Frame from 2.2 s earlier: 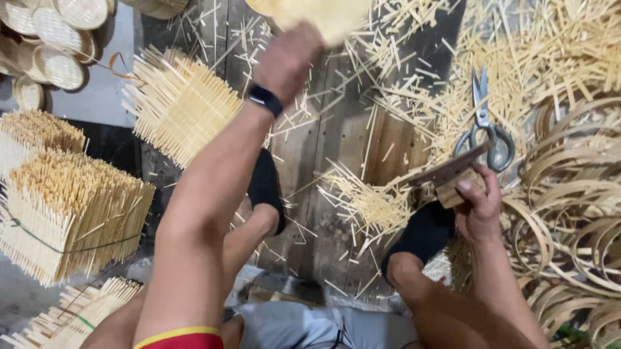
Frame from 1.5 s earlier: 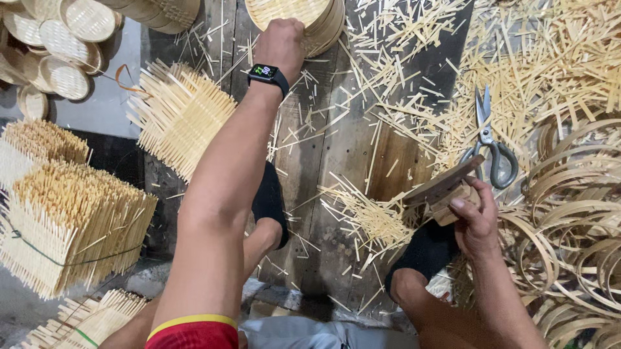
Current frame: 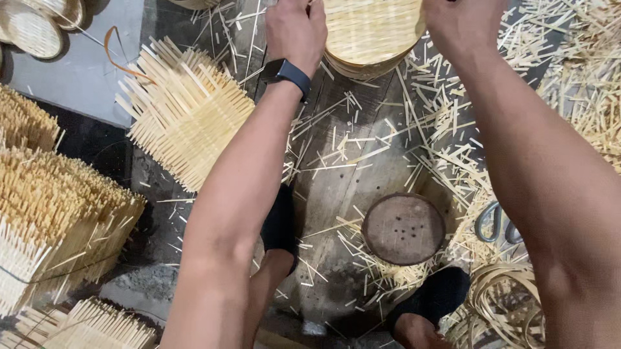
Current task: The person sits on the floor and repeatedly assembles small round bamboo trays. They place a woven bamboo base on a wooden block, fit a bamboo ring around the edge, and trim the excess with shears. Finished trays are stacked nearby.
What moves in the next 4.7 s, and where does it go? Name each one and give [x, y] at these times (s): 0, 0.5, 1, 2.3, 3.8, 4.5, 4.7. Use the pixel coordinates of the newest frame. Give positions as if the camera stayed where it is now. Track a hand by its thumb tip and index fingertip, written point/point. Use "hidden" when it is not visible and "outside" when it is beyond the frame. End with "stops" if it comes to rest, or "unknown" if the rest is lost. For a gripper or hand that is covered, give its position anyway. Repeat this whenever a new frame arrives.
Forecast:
round woven bamboo tray: [371, 24] [368, 28] [382, 44] stops
stack of round bamboo trays: [367, 58] [365, 61] [382, 76] stops
woven bamboo base: [199, 126] [199, 126] [199, 126] [383, 213] [418, 224] [452, 278] [452, 278]
left hand: outside/[311, 2] outside/[305, 2] [301, 52]/[281, 36] [346, 245]/[349, 247] [370, 214]/[361, 194] [394, 208]/[359, 170] [502, 289]/[483, 242]

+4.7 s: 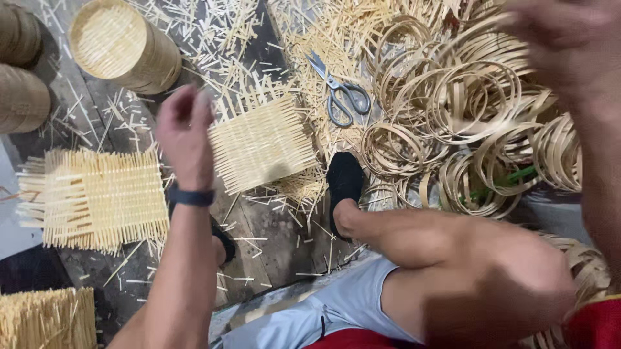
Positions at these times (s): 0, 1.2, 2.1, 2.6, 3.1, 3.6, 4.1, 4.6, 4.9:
thin bamboo ring: hidden [271, 155] [271, 158] [255, 146] [270, 142] [270, 139] [276, 139] stops
left hand: [208, 99]/[195, 89] [200, 131]/[220, 132] [220, 129]/[216, 144] [205, 135]/[217, 152] [237, 149]/[231, 142] [239, 151]/[233, 147] [247, 153]/[241, 149] [247, 155]/[242, 151] [247, 152]/[241, 143]
right hand: [499, 43]/[503, 42] [305, 92]/[293, 106] [294, 100]/[318, 120] [290, 122]/[294, 124] [297, 126]/[297, 120] [299, 126]/[300, 120] [302, 122]/[304, 118] [298, 123]/[301, 118] [283, 167]/[288, 172]

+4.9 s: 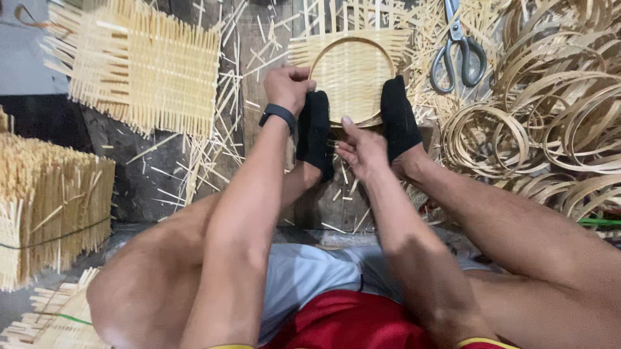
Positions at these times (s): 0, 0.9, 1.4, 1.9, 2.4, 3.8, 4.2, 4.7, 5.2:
round wooden block with handle: hidden hidden hidden hidden [357, 89] [369, 72] [377, 77] [379, 74] [378, 72]
metal shears: [455, 37] [455, 37] [455, 37] [455, 37] [455, 37] [417, 68] [419, 64] stops
woven bamboo base: [351, 78] [351, 78] [351, 78] [350, 95] [358, 61] [356, 40] [366, 42] [366, 42] [376, 39]
thin bamboo ring: [352, 80] [358, 85] [357, 82] [350, 87] [358, 60] [366, 70] [371, 74] stops
left hand: [312, 83]/[307, 70] [350, 40]/[349, 38] [345, 38]/[343, 39] [340, 42]/[338, 47] [354, 72]/[346, 54] [373, 103]/[356, 49] [371, 109]/[373, 47] [375, 103]/[370, 51] [380, 98]/[362, 43]
right hand: [350, 116]/[352, 124] [344, 121]/[343, 132] [341, 123]/[346, 130] [353, 38]/[361, 48] [477, 11]/[478, 31] [417, 88]/[435, 82] [425, 82]/[440, 76] [422, 85]/[443, 71] [431, 81]/[444, 78]

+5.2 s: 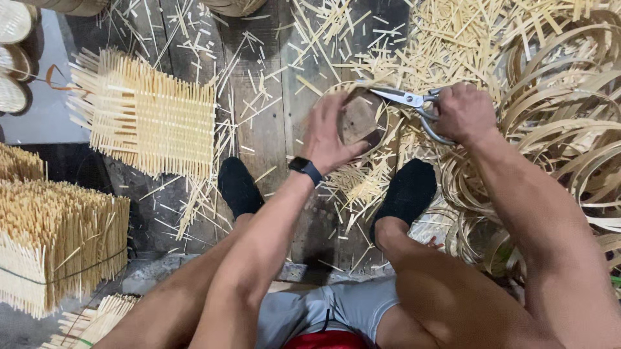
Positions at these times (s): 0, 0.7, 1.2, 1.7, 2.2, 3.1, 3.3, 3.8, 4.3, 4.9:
round wooden block with handle: [360, 118] [352, 121] [353, 124] [358, 129] [352, 127] [353, 132] [351, 129] [360, 140] [364, 136] [359, 133]
metal shears: [415, 101] [407, 105] [410, 105] [414, 109] [405, 106] [404, 107] [428, 76] [467, 59] stops
woven bamboo base: [354, 87] [336, 92] [340, 89] [341, 91] [341, 89] hidden hidden hidden hidden hidden
thin bamboo ring: [355, 118] [346, 121] [347, 122] [351, 126] [348, 125] [347, 130] [346, 127] [359, 135] [363, 139] [359, 134]
left hand: [364, 144]/[340, 90] [369, 138]/[334, 99] [362, 152]/[340, 100] [357, 161]/[353, 103] [360, 145]/[332, 101] [343, 154]/[357, 109] [354, 155]/[349, 108] [344, 115]/[341, 103] [345, 109]/[342, 106] [333, 144]/[338, 143]
right hand: [433, 112]/[450, 108] [425, 120]/[442, 114] [427, 115]/[443, 111] [425, 126]/[448, 106] [419, 126]/[441, 107] [416, 124]/[439, 115] [441, 106]/[455, 100] [392, 121]/[393, 114] [393, 114]/[394, 118] [391, 137]/[393, 142]

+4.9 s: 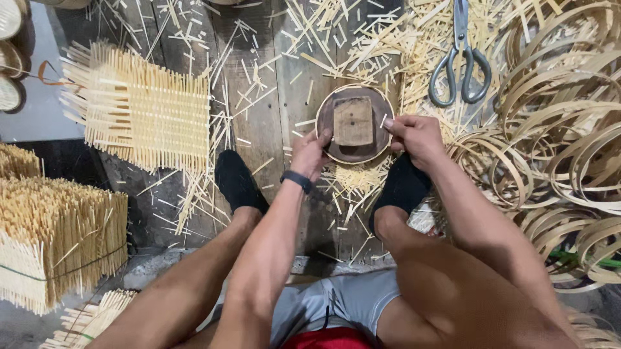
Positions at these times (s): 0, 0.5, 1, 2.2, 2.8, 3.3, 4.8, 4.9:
round wooden block with handle: [354, 123] [356, 119] [373, 129] [420, 121] [412, 114] [399, 131] [315, 97] [315, 97]
woven bamboo base: hidden hidden [371, 104] outside outside outside hidden hidden
thin bamboo ring: [354, 124] [356, 123] [367, 110] outside outside outside hidden hidden
left hand: [327, 135]/[333, 134] [335, 144]/[336, 140] [353, 106]/[353, 97] [231, 29]/[244, 15] outside outside [242, 104]/[229, 89] [214, 119]/[175, 94]
right hand: [386, 126]/[388, 131] [384, 129]/[385, 138] [365, 139]/[385, 123] [447, 120]/[437, 106] [438, 113]/[432, 105] [425, 132]/[421, 112] [360, 113]/[360, 110] [366, 115]/[364, 115]

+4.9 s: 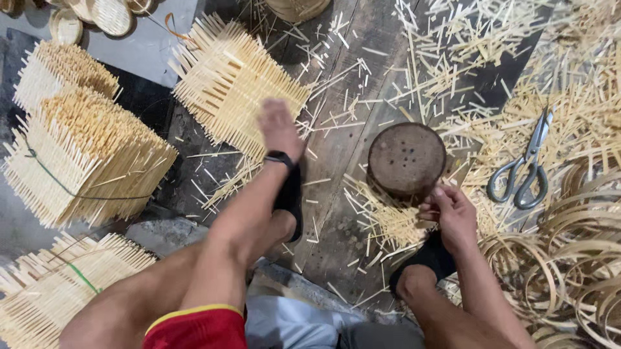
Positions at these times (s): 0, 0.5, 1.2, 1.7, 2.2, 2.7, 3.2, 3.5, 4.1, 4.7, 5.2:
woven bamboo base: [254, 107] [252, 101] [407, 169] [408, 167] [419, 178] stops
thin bamboo ring: hidden hidden hidden hidden hidden outside [543, 294] [511, 333] [476, 226] [471, 223] [425, 188]
left hand: [299, 132]/[283, 98] [284, 125]/[281, 101] [366, 158]/[355, 143] [364, 158]/[360, 149] [343, 140]/[336, 128] [353, 118]/[341, 104] [542, 217]/[553, 220] [529, 227]/[509, 258] [452, 153]/[456, 175] [448, 147]/[426, 167] [389, 165]/[387, 162]
right hand: [438, 190]/[433, 189] [453, 198]/[444, 199] [436, 182]/[445, 172] [438, 181]/[448, 173] [530, 215]/[564, 211] outside [570, 337]/[604, 312] [528, 282]/[542, 275] [543, 208]/[531, 194] [565, 208]/[525, 218] [467, 197]/[473, 194]

